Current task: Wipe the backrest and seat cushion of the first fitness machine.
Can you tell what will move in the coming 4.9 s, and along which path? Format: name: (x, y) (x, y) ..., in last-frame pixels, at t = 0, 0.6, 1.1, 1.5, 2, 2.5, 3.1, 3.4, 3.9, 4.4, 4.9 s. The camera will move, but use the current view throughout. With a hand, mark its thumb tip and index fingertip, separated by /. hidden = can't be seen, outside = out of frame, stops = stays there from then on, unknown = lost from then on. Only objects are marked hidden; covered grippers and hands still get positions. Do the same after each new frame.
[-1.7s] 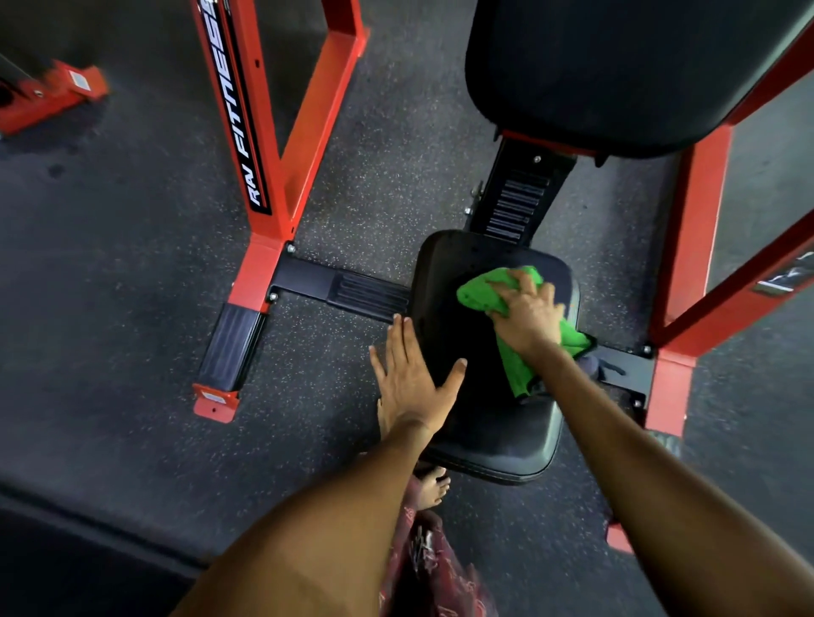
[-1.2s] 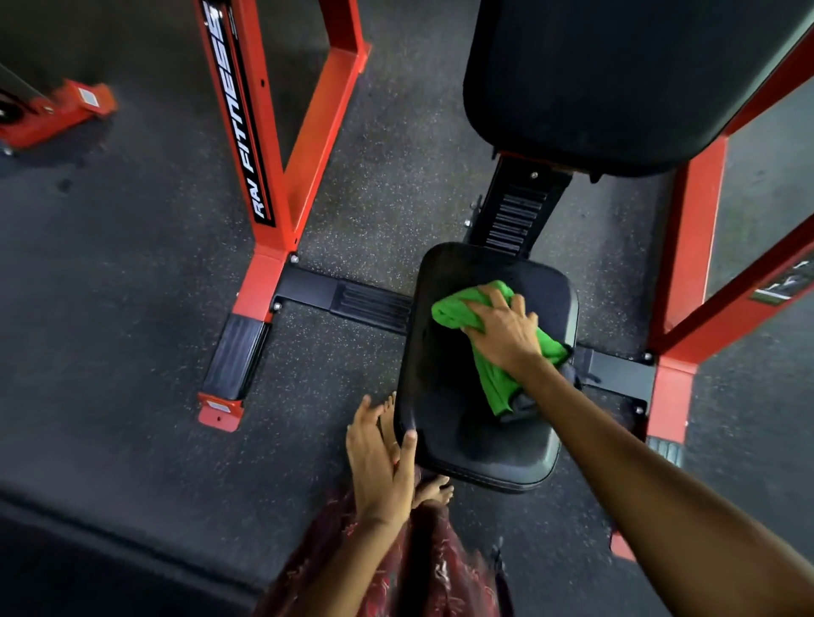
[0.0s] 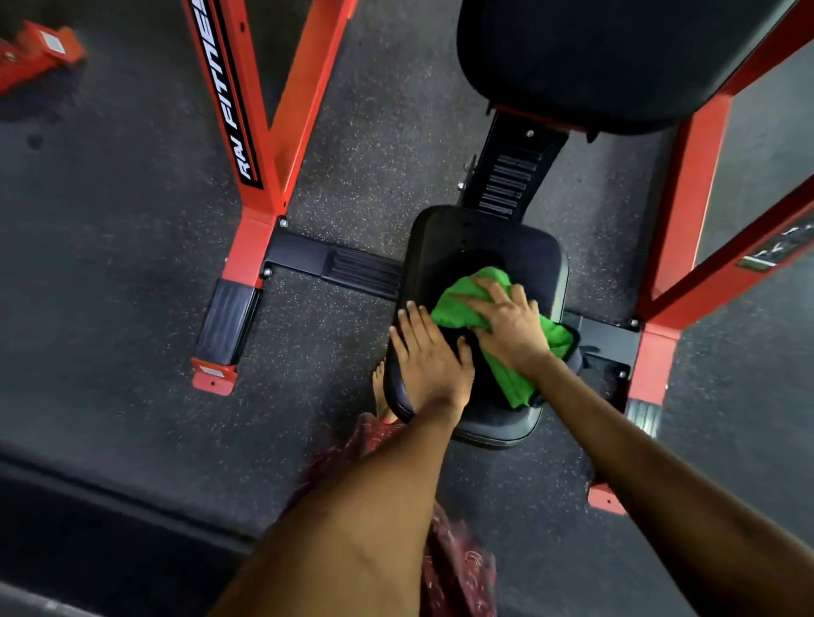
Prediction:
green cleaning cloth: (504, 331) (536, 316) (513, 295) (476, 283) (474, 277) (446, 254) (442, 264) (475, 234) (506, 240) (486, 250) (530, 332)
right hand: (477, 325)/(458, 288) (515, 307)/(500, 275) (483, 292)/(465, 261) (446, 289)/(424, 261) (436, 280)/(424, 259) (411, 256)/(398, 232) (415, 272)/(389, 249) (442, 225)/(438, 199) (477, 220)/(483, 196) (458, 232)/(459, 206) (500, 318)/(497, 284)

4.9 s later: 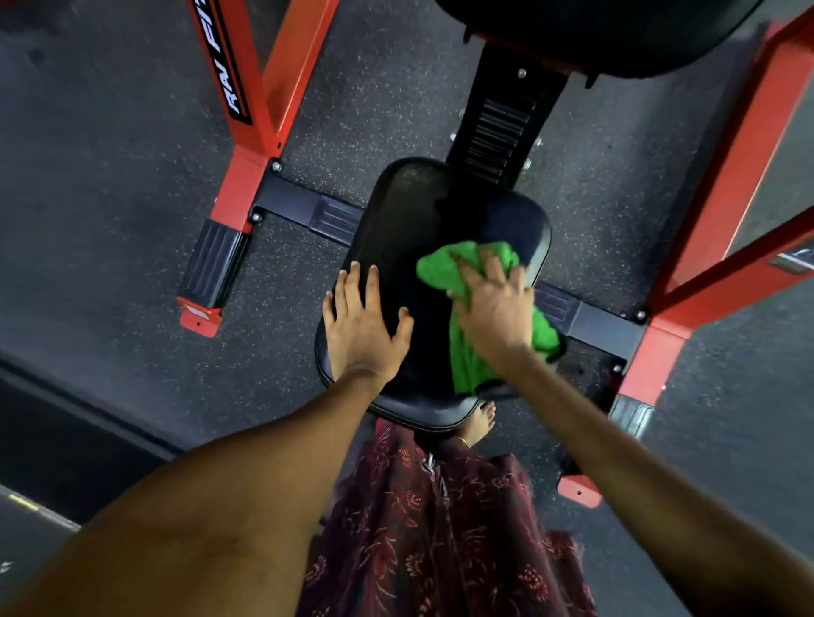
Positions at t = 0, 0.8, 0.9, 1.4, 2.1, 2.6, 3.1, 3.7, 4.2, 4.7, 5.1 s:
green cleaning cloth: (486, 312) (500, 359) (538, 309) (484, 367) (459, 284) (425, 283) (413, 229) (478, 197) (527, 239) (514, 312) (458, 413)
left hand: (401, 309)/(368, 269) (401, 310)/(369, 270) (402, 309)/(370, 269) (401, 308)/(370, 268) (400, 309)/(367, 267) (402, 310)/(368, 279) (402, 308)/(370, 270) (400, 308)/(369, 267) (399, 306)/(369, 265) (398, 302)/(369, 262) (383, 325)/(380, 303)
right hand: (453, 292)/(458, 254) (472, 342)/(476, 298) (514, 285)/(529, 250) (444, 350)/(446, 310) (425, 265)/(421, 230) (387, 275)/(374, 240) (377, 218)/(371, 188) (452, 167)/(463, 149) (524, 209)/(540, 189) (516, 285)/(540, 260) (432, 400)/(430, 356)

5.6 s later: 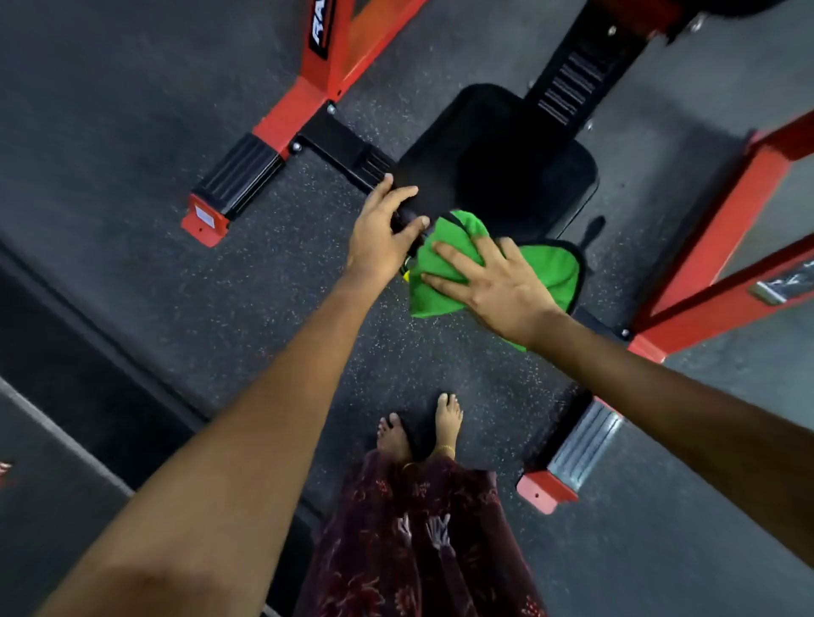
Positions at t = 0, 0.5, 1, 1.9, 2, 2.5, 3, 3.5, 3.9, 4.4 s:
green cleaning cloth: (490, 274) (477, 265) (477, 260) (445, 184) (432, 194) (434, 185) (441, 174) (459, 152) (443, 155) (470, 132)
left hand: (420, 219)/(415, 188) (377, 184)/(391, 183) (412, 199)/(387, 183) (486, 255)/(402, 230) (481, 254)/(395, 229) (480, 227)/(383, 211) (419, 137)/(393, 181) (399, 172)/(396, 189) (398, 173)/(396, 193) (427, 168)/(398, 181)
right hand: (475, 309)/(437, 279) (462, 309)/(421, 255) (477, 305)/(434, 264) (387, 179)/(383, 159) (390, 201)/(376, 172) (384, 183)/(379, 159) (385, 168)/(388, 155) (418, 148)/(418, 144) (397, 158)/(390, 157) (428, 130)/(419, 125)

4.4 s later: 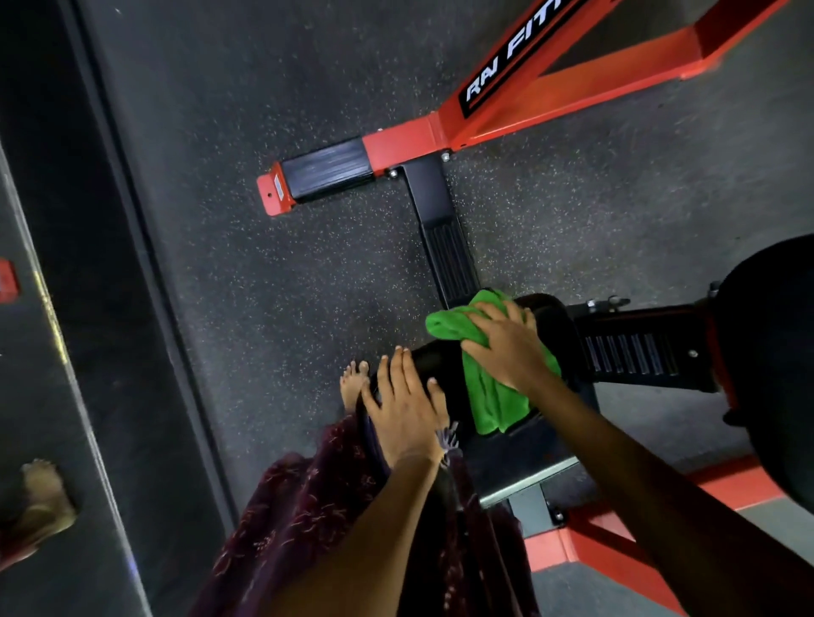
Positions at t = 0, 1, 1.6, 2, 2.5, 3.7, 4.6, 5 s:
green cleaning cloth: (495, 359) (500, 348) (520, 338) (490, 355) (507, 343) (563, 395) (532, 448) outside
left hand: (428, 380)/(405, 359) (432, 375)/(400, 359) (432, 374)/(400, 359) (433, 375)/(400, 360) (432, 374)/(399, 359) (434, 375)/(402, 354) (576, 359)/(568, 393) outside
right hand: (457, 338)/(464, 308) (459, 319)/(461, 295) (484, 308)/(489, 285) (452, 334)/(451, 306) (469, 317)/(474, 293) (579, 371)/(607, 365) (578, 398)/(581, 388) outside

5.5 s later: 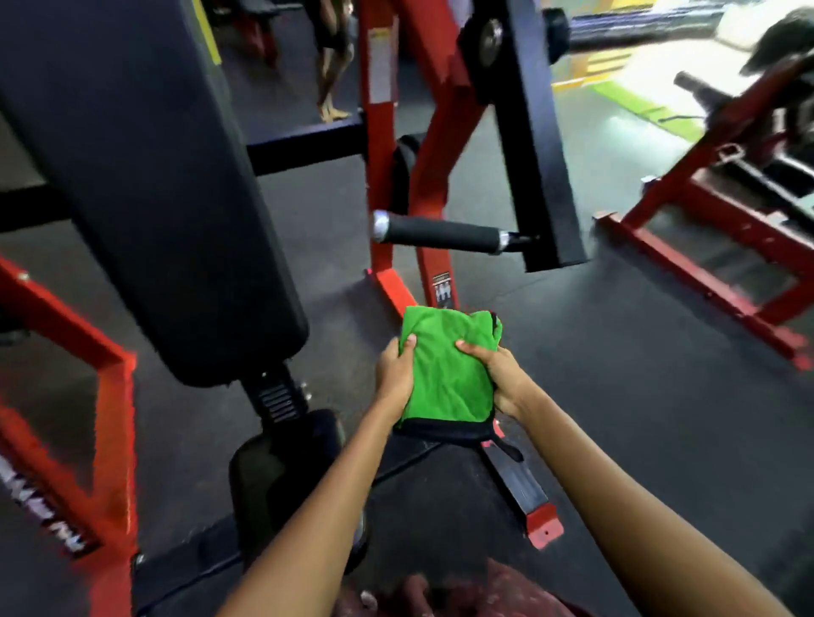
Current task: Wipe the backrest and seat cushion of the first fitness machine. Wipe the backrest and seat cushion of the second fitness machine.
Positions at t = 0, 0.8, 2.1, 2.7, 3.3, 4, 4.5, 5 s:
green cleaning cloth: (448, 371) (810, 354) outside outside outside outside outside outside
left hand: (410, 338)/(417, 342) (768, 294)/(769, 306) outside outside outside outside outside outside
right hand: (454, 348)/(450, 344) outside outside outside outside outside outside outside

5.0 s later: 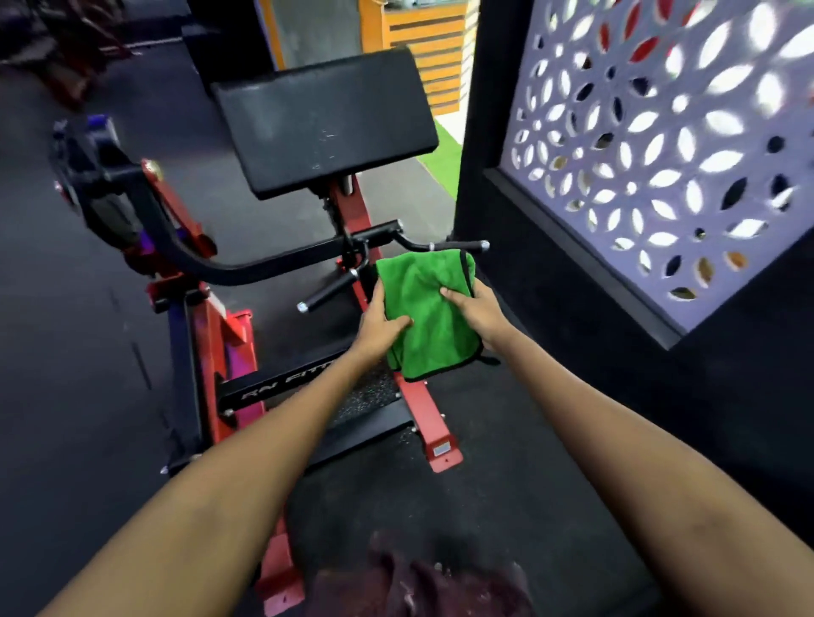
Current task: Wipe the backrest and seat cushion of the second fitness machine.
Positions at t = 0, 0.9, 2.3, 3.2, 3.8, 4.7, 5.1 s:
green cleaning cloth: (429, 313) (539, 219) (361, 124) (284, 80) (273, 90) (255, 91) (263, 92)
left hand: (408, 323)/(388, 276) (523, 224)/(505, 195) (358, 137)/(332, 131) (286, 95)/(274, 104) (267, 136)/(250, 140) (264, 140)/(231, 152) (259, 146)/(230, 153)
right hand: (440, 293)/(440, 281) (553, 202)/(549, 195) (361, 106)/(348, 96) (271, 55)/(250, 39) (268, 114)/(240, 92) (241, 106)/(216, 90) (257, 107)/(231, 96)

